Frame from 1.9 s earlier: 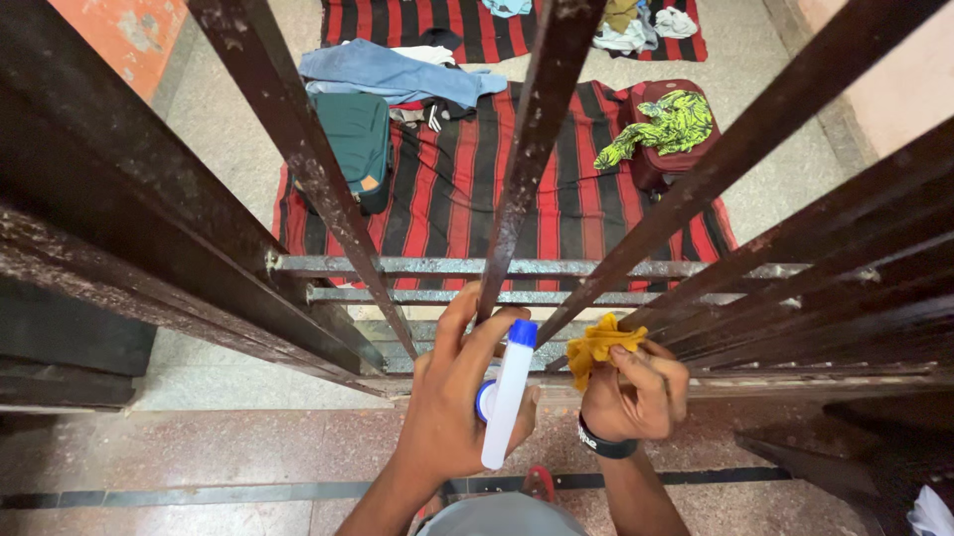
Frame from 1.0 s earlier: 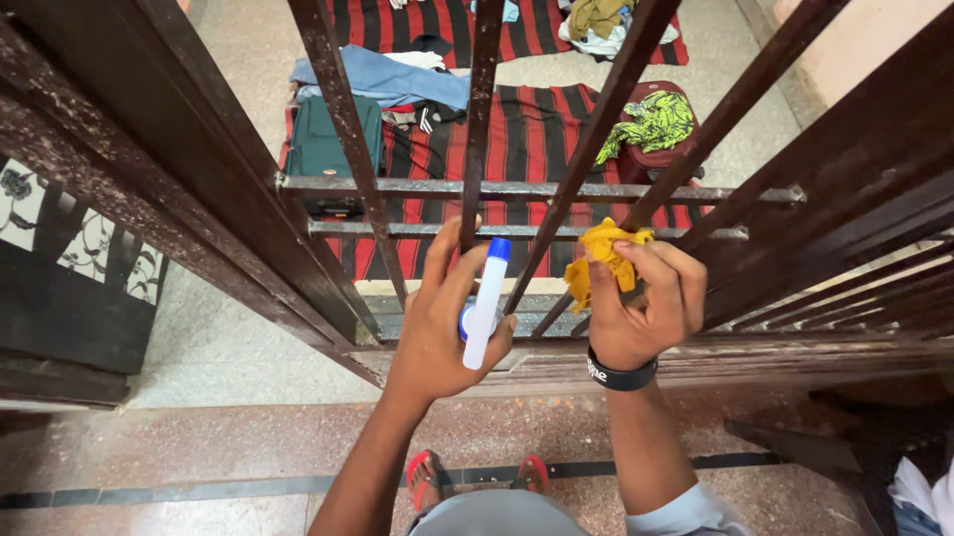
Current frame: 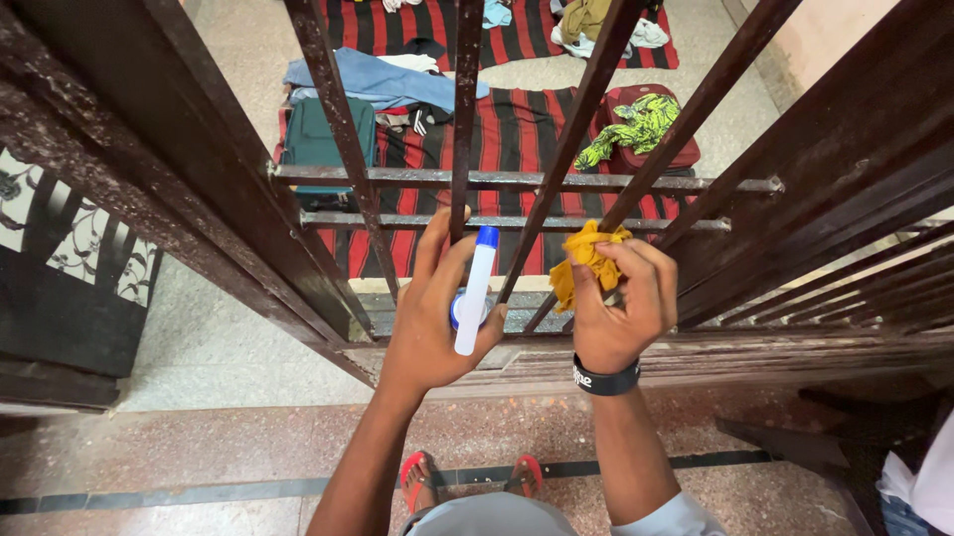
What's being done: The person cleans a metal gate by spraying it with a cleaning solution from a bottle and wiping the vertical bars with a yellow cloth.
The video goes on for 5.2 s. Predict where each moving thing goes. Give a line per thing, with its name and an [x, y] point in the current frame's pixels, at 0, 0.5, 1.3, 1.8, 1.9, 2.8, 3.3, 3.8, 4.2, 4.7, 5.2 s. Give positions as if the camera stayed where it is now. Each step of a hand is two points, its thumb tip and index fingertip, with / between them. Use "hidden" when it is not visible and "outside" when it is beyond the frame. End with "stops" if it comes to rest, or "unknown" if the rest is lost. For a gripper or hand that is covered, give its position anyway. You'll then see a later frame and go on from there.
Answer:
clear spray bottle with white and blue nozzle: [471, 305] [474, 305] [478, 309] [473, 310] [475, 307] [494, 366] [487, 376] stops
yellow cloth: [587, 261] [559, 301] [533, 342] [531, 335] [530, 332] [534, 337] [533, 344] [560, 317] [555, 318] [550, 313] [551, 308]
left hand: [498, 307]/[480, 233] [498, 310]/[482, 237] [501, 313]/[485, 240] [498, 312]/[481, 239] [497, 312]/[482, 241] [518, 375]/[495, 312] [517, 370]/[518, 318] [510, 367]/[520, 322] [508, 366]/[518, 327] [508, 366]/[513, 323] [507, 360]/[512, 320]
right hand: [575, 254]/[605, 245] [561, 291]/[576, 285] [533, 348]/[538, 335] [541, 346]/[542, 321] [543, 343]/[539, 318] [531, 350]/[546, 316] [534, 361]/[551, 317] [543, 346]/[543, 315] [546, 354]/[547, 309] [547, 342]/[541, 309] [551, 342]/[541, 312]

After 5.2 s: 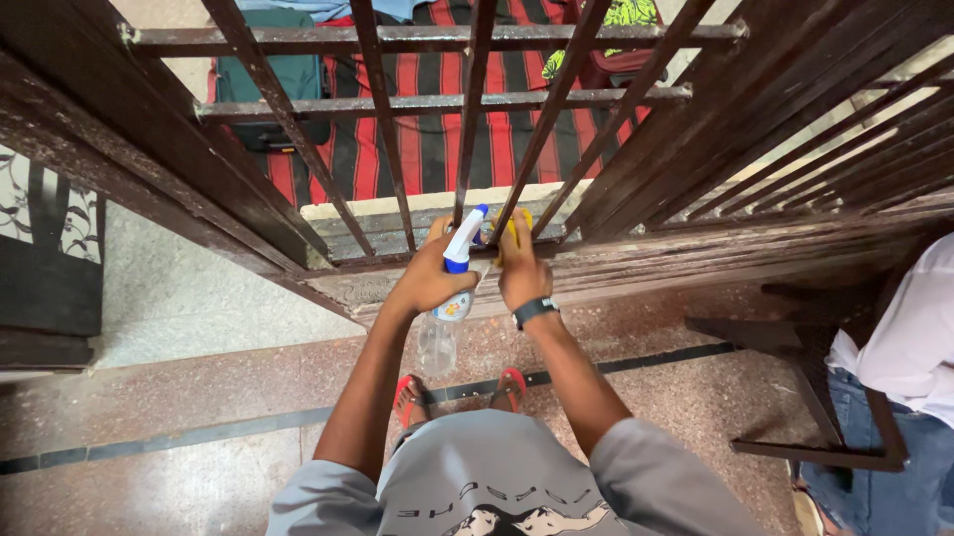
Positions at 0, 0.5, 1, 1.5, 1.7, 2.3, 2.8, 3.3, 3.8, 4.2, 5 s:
yellow cloth: [516, 228] [513, 244] [509, 242] [514, 245] [511, 248] [517, 242] [511, 233] [513, 239] [519, 242] [563, 230] [554, 230]
right hand: [518, 261]/[506, 233] [514, 283]/[503, 249] [506, 275]/[506, 230] [507, 269]/[504, 228] [506, 283]/[504, 242] [503, 260]/[503, 223] [502, 255]/[501, 213] [497, 272]/[505, 220] [516, 269]/[508, 236] [544, 261]/[540, 212] [532, 257]/[536, 204]

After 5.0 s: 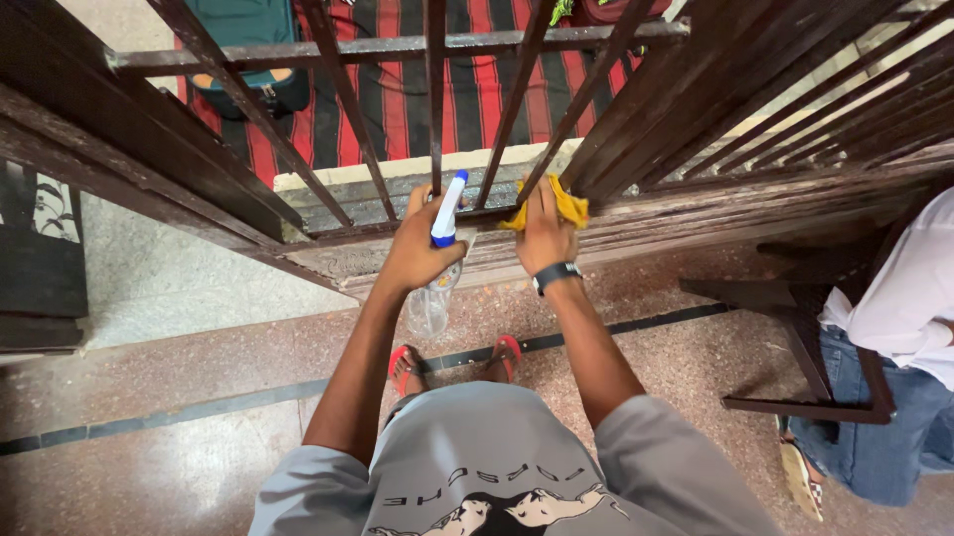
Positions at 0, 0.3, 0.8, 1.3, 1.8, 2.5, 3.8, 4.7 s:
clear spray bottle with white and blue nozzle: [440, 262] [437, 263] [438, 264] [435, 262] [439, 269] [437, 274] [475, 244] [477, 249]
yellow cloth: [549, 204] [546, 202] [550, 201] [551, 211] [542, 196] [586, 131] [541, 200] [540, 197]
left hand: [462, 246]/[460, 204] [460, 248]/[460, 202] [461, 247]/[459, 203] [458, 247]/[457, 203] [459, 254]/[458, 209] [457, 260]/[457, 218] [524, 252]/[524, 178] [512, 254]/[517, 189]
right hand: [526, 232]/[529, 177] [519, 230]/[528, 175] [519, 233]/[529, 181] [539, 228]/[537, 198] [525, 208]/[528, 181] [587, 112]/[632, 85] [538, 188]/[551, 176] [540, 192]/[542, 179]

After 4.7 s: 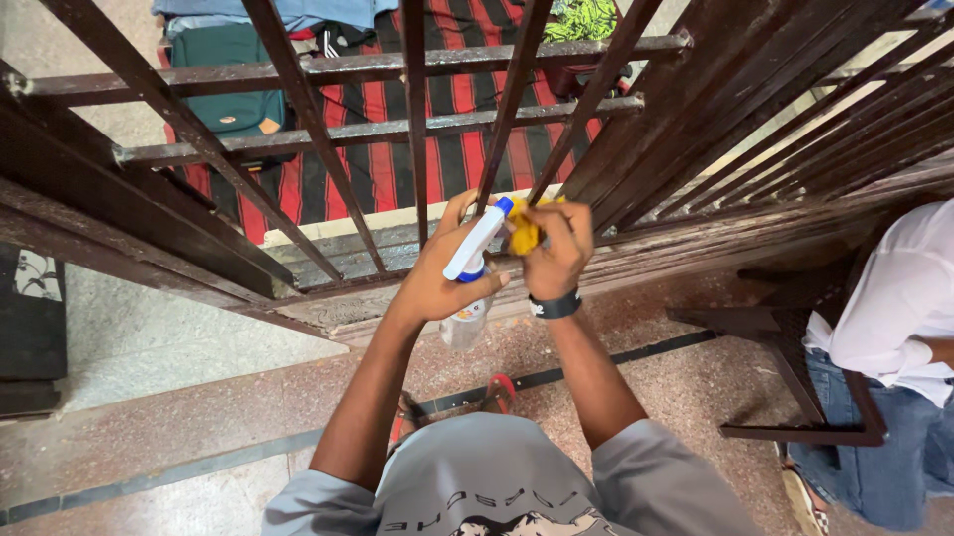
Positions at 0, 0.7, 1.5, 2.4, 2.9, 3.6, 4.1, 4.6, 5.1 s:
clear spray bottle with white and blue nozzle: [470, 280] [466, 278] [467, 277] [459, 281] [428, 278] [438, 280] [437, 284] [436, 286] [393, 293]
yellow cloth: [528, 228] [506, 253] [566, 145] [509, 203] [500, 179] [485, 246] [514, 156] [477, 262] [454, 236]
left hand: [503, 284]/[505, 222] [494, 282]/[501, 227] [494, 278]/[498, 224] [484, 290]/[482, 226] [460, 283]/[451, 207] [465, 289]/[471, 225] [471, 292]/[469, 225] [466, 296]/[474, 228] [425, 296]/[405, 236]
right hand: [527, 223]/[529, 211] [507, 252]/[508, 244] [556, 125]/[581, 117] [507, 209]/[513, 188] [491, 177]/[509, 157] [484, 251]/[485, 234] [499, 151]/[522, 135] [470, 271]/[472, 264] [461, 237]/[457, 221]

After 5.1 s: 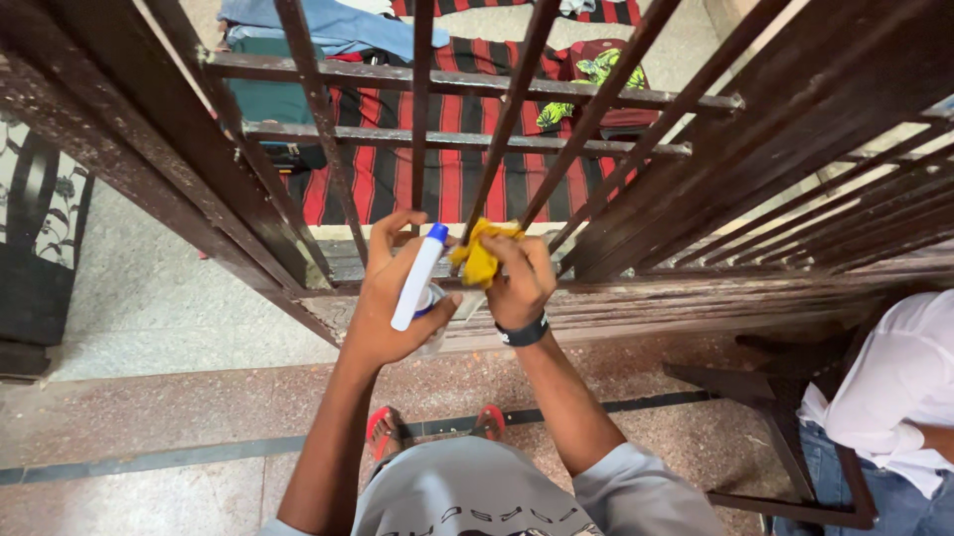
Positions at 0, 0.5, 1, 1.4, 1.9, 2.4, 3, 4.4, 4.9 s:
clear spray bottle with white and blue nozzle: [426, 293] [420, 286] [403, 280] [396, 282] [395, 281] [412, 287] [379, 287] [359, 274] [354, 269]
yellow cloth: [484, 252] [522, 120] [475, 251] [468, 269] [505, 148] [463, 290] [527, 105] [386, 143] [426, 269]
left hand: [454, 300]/[447, 242] [455, 290]/[450, 227] [433, 294]/[440, 231] [426, 295]/[440, 235] [425, 292]/[436, 236] [447, 289]/[449, 236] [412, 290]/[403, 232] [383, 281]/[388, 222] [381, 275]/[382, 217]
right hand: [490, 253]/[490, 238] [512, 103]/[533, 87] [470, 252]/[475, 242] [470, 273]/[470, 259] [493, 140]/[521, 123] [460, 295]/[459, 287] [507, 92]/[530, 85] [439, 134]/[444, 114] [427, 279]/[428, 271]

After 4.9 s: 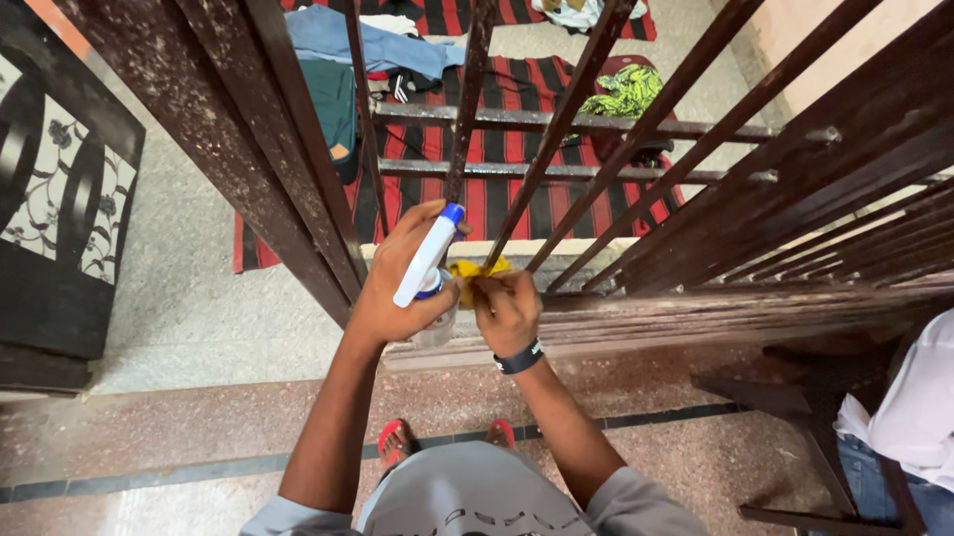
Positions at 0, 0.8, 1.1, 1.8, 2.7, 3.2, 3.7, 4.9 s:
yellow cloth: [479, 278] [525, 189] [532, 190] [531, 212] [523, 214] [609, 190] [634, 193] [594, 183]
right hand: [480, 288]/[482, 280] [521, 222]/[549, 167] [550, 204]/[565, 164] [564, 212]/[559, 186] [577, 207]/[564, 154] [629, 211]/[651, 160] [640, 201]/[655, 155] [598, 220]/[609, 167]

